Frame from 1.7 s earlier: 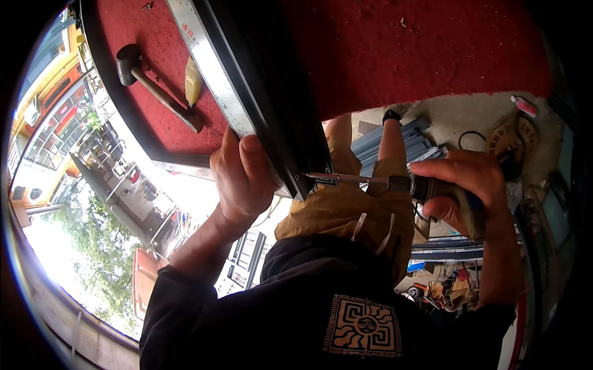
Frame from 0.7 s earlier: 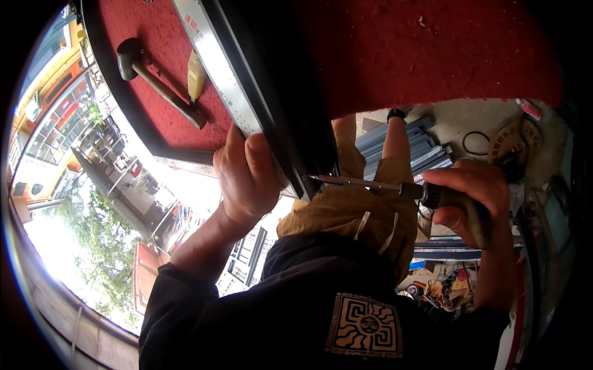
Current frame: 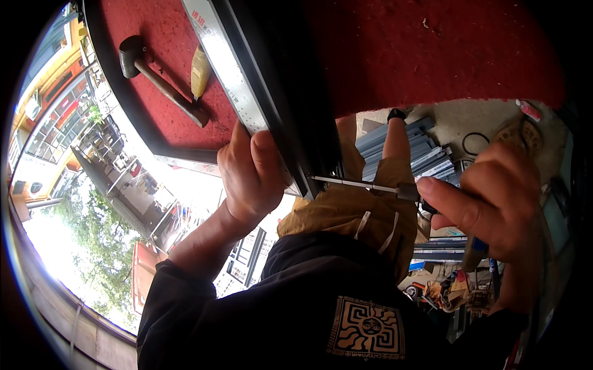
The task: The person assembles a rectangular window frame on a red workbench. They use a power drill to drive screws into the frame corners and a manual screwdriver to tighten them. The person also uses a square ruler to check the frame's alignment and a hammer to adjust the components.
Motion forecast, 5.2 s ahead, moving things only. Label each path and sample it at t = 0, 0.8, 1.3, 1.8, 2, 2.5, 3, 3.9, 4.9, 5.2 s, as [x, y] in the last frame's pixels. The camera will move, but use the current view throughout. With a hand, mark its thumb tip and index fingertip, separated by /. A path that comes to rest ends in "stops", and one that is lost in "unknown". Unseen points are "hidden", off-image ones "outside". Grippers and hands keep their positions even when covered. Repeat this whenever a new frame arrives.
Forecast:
long screwdriver with blue T-handle: [412, 192] [467, 183] [419, 209] [346, 238] [339, 221] [333, 222] [329, 219] [310, 206] [318, 203] [318, 208]
rectangular black window frame with white tape: [267, 102] [268, 89] [245, 60] [223, 8] outside outside [260, 101] [246, 106] stops
left hand: [256, 130]/[275, 109] [257, 129]/[271, 108] [224, 112]/[231, 94] [345, 114]/[360, 104] [349, 106]/[361, 96] [350, 78]/[363, 60] [348, 75]/[364, 59] [351, 70]/[365, 56] [349, 72]/[362, 60] [350, 72]/[363, 60]
right hand: [430, 236]/[430, 180] [463, 230]/[470, 166] [425, 245]/[425, 201] [339, 249]/[359, 232] [325, 238]/[349, 218] [330, 236]/[364, 217] [325, 223]/[374, 225] [309, 211]/[316, 214] [307, 212]/[313, 211] [303, 217]/[313, 216]

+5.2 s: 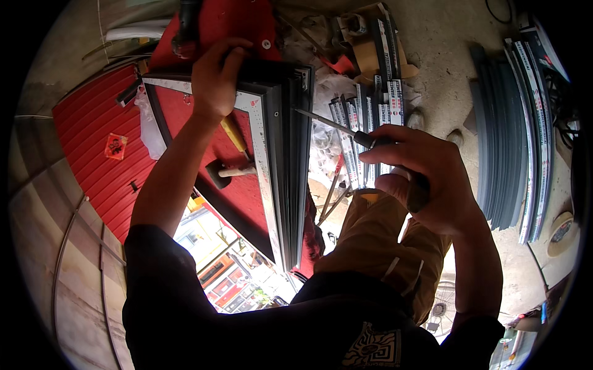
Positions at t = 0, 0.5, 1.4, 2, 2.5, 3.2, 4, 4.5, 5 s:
long screwdriver with blue T-handle: [366, 140] [379, 147] [358, 152] [358, 146] [359, 150] [408, 140] [438, 255] [272, 249] [269, 254]
rectangular black window frame with white tape: [275, 139] [278, 137] [280, 143] [283, 150] [285, 151] [302, 151] [349, 145] [337, 161] [337, 161]
left hand: [238, 50]/[247, 44] [239, 51]/[248, 45] [240, 50]/[249, 44] [241, 51]/[250, 45] [241, 52]/[249, 46] [244, 51]/[250, 46] [263, 38]/[274, 38] [270, 195]/[318, 174] [273, 237]/[292, 235]
right hand: [379, 179]/[371, 154] [391, 180]/[384, 165] [377, 187]/[366, 168] [385, 180]/[382, 172] [372, 201]/[373, 185] [428, 177]/[423, 168] [460, 256]/[491, 206] [344, 244]/[345, 200] [322, 102]/[355, 98]

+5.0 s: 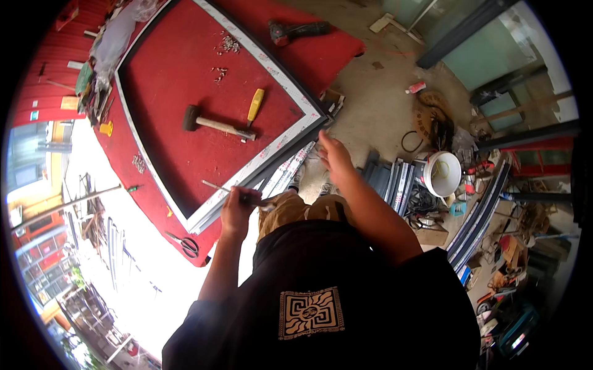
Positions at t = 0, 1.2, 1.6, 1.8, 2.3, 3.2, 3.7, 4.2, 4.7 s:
long screwdriver with blue T-handle: [239, 195] [169, 222] [163, 204] [163, 215] stops
rectangular black window frame with white tape: [264, 166] [264, 166] [264, 166] [264, 166] [267, 167] [279, 164] [295, 164] [297, 167] [300, 173]
left hand: [230, 188]/[247, 192] [179, 223]/[174, 218] [172, 205]/[166, 200] [175, 208]/[172, 204] [194, 206]/[183, 205] [195, 209]/[191, 210] [218, 215]/[210, 216] [220, 222]/[208, 222] [221, 227]/[213, 230]
right hand: [320, 134]/[320, 140] [363, 215]/[363, 211] [347, 214]/[345, 211] [344, 213]/[343, 212] [343, 147]/[347, 148] [333, 112]/[334, 130] [348, 99]/[347, 113] [330, 44]/[336, 33] [317, 38]/[315, 24]

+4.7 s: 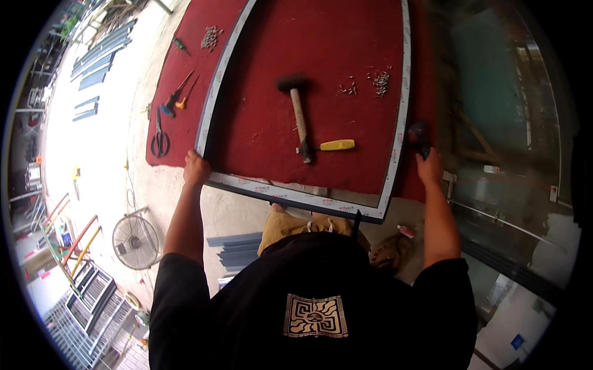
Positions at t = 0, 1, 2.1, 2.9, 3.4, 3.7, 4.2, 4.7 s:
rectangular black window frame with white tape: [292, 199] [323, 209] [325, 195] [321, 200] [312, 202] [305, 202] [299, 206] [298, 207]
black and red cordless drill: [420, 139] [434, 152] [402, 132] [373, 165] stops
left hand: [201, 161]/[193, 154] [237, 190]/[226, 186] [261, 204]/[256, 203] [254, 189]/[257, 187] [259, 187]/[262, 192] [255, 189]/[257, 191] stops
right hand: [417, 156]/[429, 148] [427, 161]/[426, 162] [394, 146]/[406, 148] [302, 154]/[279, 134] [253, 152]/[236, 165] stops

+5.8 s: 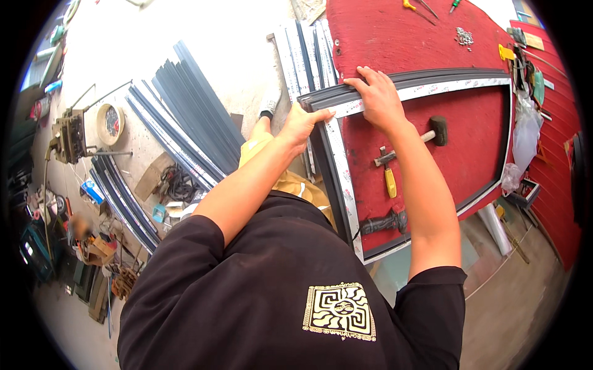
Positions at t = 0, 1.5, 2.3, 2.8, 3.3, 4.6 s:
rectangular black window frame with white tape: [341, 185] [349, 199] stops
left hand: [333, 113]/[326, 101] [207, 159]/[203, 153] [228, 115]/[227, 110] [342, 100]/[348, 99] [336, 114]/[345, 131] [317, 130]/[322, 139]
right hand: [367, 95]/[350, 78] [418, 167]/[420, 169] [418, 176]/[417, 174] [415, 161]/[413, 157] [328, 134]/[331, 126] [321, 150]/[326, 139]

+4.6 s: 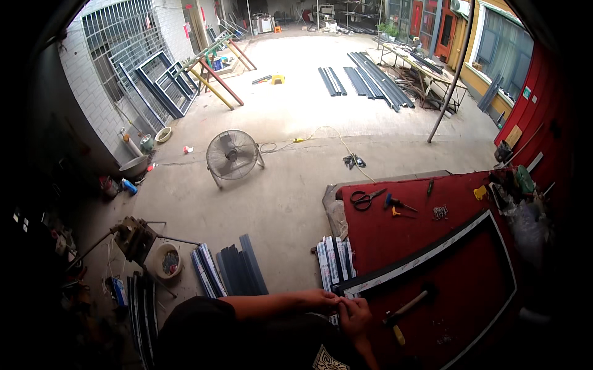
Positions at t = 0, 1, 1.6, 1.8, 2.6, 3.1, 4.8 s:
black and red cordless drill: [401, 366] [401, 366] [406, 362] [407, 360] [422, 323] [352, 260] [303, 268]
small handful of screws: [339, 298] [312, 273] [322, 262] [315, 268] [348, 238] [374, 228] [336, 270]
left hand: [340, 300]/[343, 306] [315, 266]/[316, 265] [329, 256]/[327, 257] [321, 263]/[320, 263] [353, 234]/[352, 238] [378, 221]/[380, 227] [339, 268]/[333, 270]
right hand: [341, 306]/[344, 300] [389, 335]/[399, 331] [391, 365]/outside [395, 359]/[405, 369] [403, 321]/[414, 318] [326, 262]/[335, 266] [286, 256]/[290, 268]

